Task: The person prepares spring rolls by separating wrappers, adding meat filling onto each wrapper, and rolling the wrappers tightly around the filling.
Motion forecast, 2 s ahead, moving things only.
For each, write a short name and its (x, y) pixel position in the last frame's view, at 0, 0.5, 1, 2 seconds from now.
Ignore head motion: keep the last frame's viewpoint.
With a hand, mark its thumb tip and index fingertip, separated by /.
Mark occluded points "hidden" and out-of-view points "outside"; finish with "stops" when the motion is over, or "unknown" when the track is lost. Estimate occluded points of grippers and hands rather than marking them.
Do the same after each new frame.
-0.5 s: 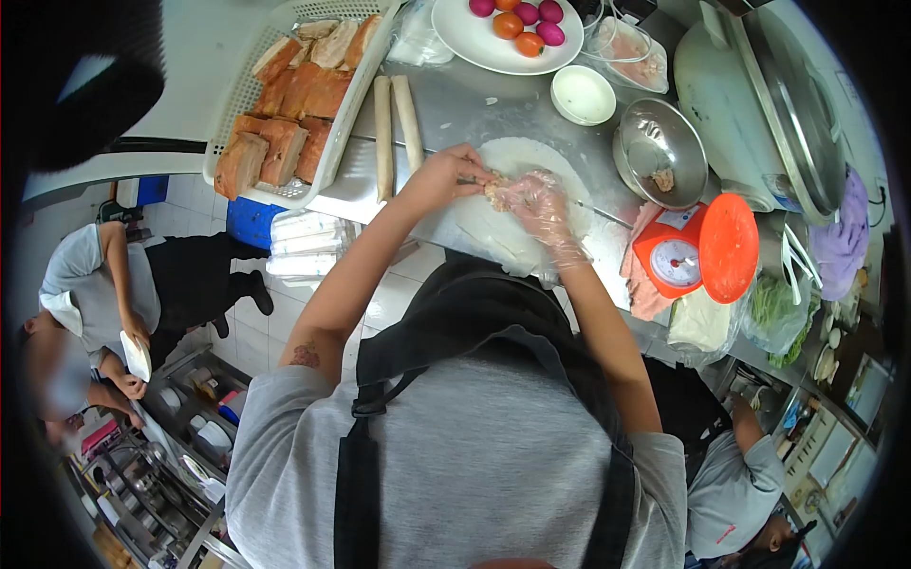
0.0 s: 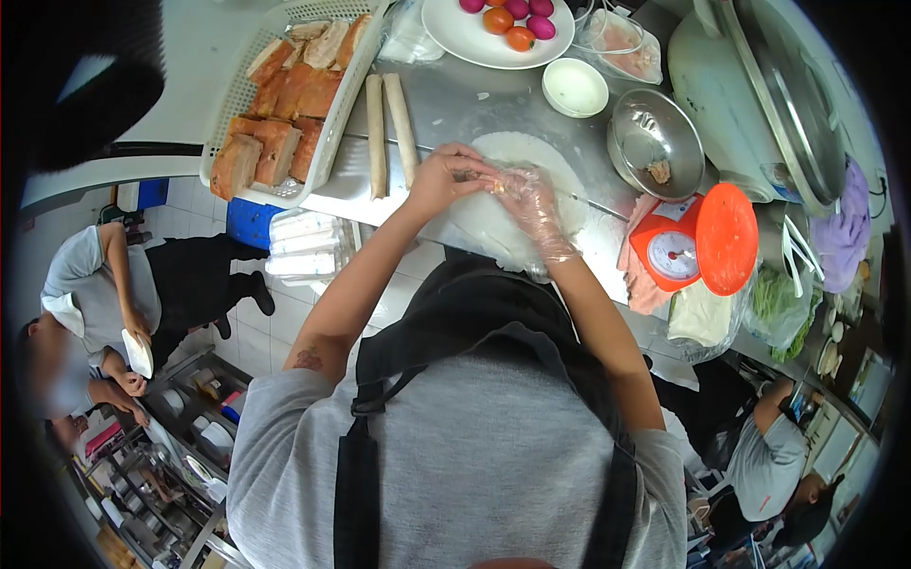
portion of minced meat filling: (497, 185) (509, 188) (516, 193) (529, 197)
left hand: (485, 190)/(494, 169) (489, 191)/(496, 167) (487, 194)/(495, 173) (517, 202)/(523, 188)
right hand: (490, 198)/(491, 172) (513, 206)/(520, 180) (528, 202)/(534, 183) (544, 200)/(549, 183)

